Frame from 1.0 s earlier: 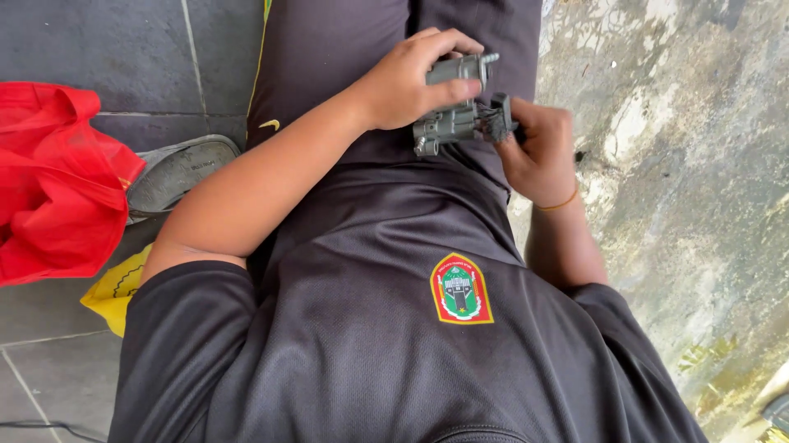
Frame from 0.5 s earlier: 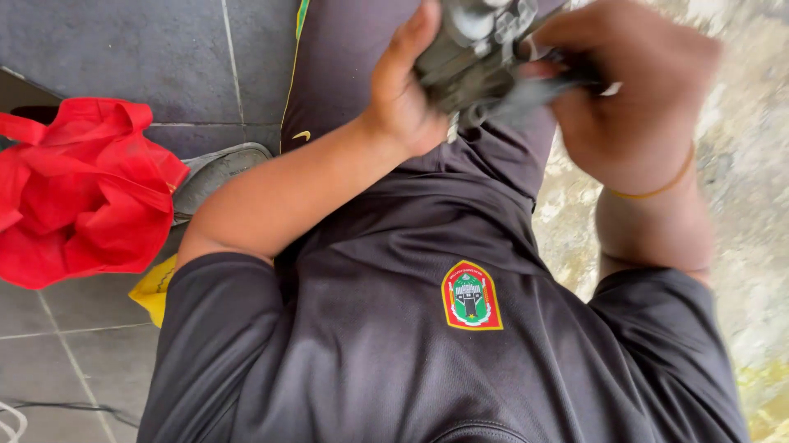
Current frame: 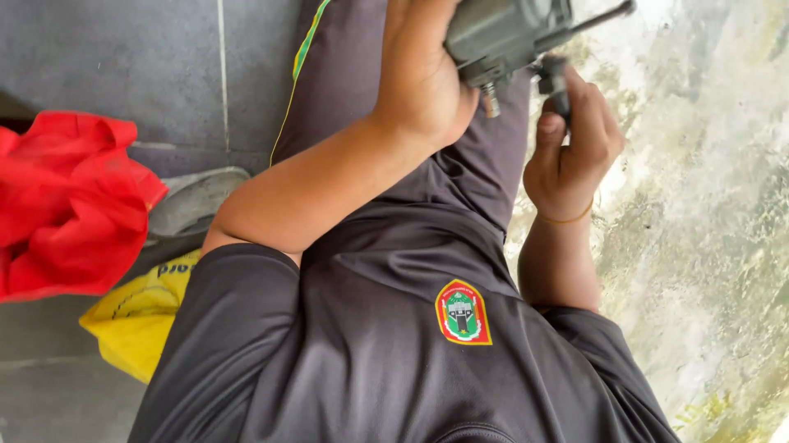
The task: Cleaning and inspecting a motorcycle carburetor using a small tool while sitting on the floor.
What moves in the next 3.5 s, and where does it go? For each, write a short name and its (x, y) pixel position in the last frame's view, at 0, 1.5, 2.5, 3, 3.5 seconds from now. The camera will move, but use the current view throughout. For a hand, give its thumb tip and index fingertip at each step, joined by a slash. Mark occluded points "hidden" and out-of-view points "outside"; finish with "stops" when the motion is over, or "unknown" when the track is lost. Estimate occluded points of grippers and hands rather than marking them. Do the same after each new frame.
gray metal carburetor: (508, 39) (396, 78) hidden hidden hidden
small black-handled brush: (556, 89) (451, 82) (448, 101) (404, 103) (411, 81)
left hand: outside/(483, 36) (422, 53)/(412, 52) unknown
right hand: (561, 119)/(551, 89) (449, 91)/(458, 93) (446, 105)/(468, 108) (405, 106)/(436, 104) (407, 84)/(446, 98)

